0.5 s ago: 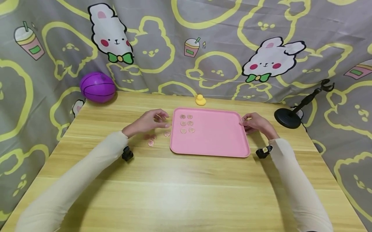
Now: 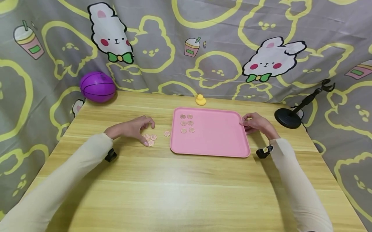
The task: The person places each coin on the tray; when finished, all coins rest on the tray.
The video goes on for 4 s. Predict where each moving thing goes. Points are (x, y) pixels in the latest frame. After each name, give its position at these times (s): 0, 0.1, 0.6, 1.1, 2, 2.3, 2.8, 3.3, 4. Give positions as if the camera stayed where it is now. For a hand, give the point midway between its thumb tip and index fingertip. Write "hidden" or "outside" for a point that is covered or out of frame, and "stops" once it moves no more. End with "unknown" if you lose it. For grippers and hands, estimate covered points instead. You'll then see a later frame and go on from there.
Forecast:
copper coin: (147, 137) (147, 137) (148, 132) (148, 131) (154, 126) (163, 123) (166, 122) (175, 123) (189, 130)
left hand: (150, 137) (150, 137) (148, 132) (149, 132) (153, 125) (161, 123) (164, 120) (175, 123) (188, 130)

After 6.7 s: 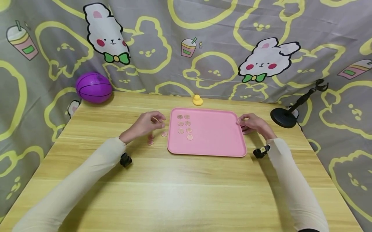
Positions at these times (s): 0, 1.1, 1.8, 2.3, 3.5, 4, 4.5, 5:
copper coin: (164, 134) (163, 132) (163, 128) (172, 127) (176, 136) stops
left hand: (164, 123) (163, 133) (162, 126) (172, 126) (176, 134) (175, 135) (175, 136) (173, 129)

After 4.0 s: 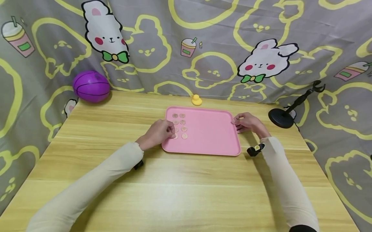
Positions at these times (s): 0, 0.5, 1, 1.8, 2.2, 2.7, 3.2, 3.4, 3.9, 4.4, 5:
copper coin: (150, 143) (150, 143) (150, 143) (150, 143) (149, 141) (150, 135) (146, 130) (145, 128) (141, 130) (143, 129) (165, 129)
left hand: (174, 135) (175, 136) (172, 129) (158, 124) (153, 136) (150, 133) (148, 129) (147, 129) (142, 131) (143, 127) (165, 126)

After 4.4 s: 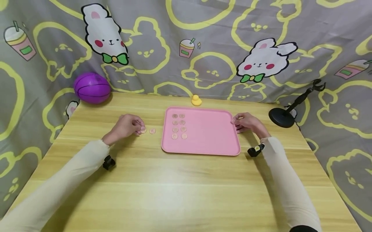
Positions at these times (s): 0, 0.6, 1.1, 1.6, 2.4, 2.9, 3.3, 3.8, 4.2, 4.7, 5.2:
copper coin: (142, 130) (164, 129) (179, 134) (185, 143) stops
left hand: (142, 128) (164, 126) (178, 132) (185, 143) (183, 140) (176, 131) (165, 123) (156, 121) (153, 131) (153, 132) (156, 129)

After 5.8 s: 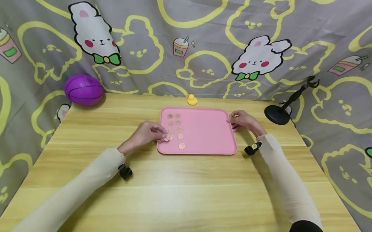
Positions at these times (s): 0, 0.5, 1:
copper coin: (166, 137) (166, 144) (167, 146)
left hand: (165, 136) (166, 142) (165, 144)

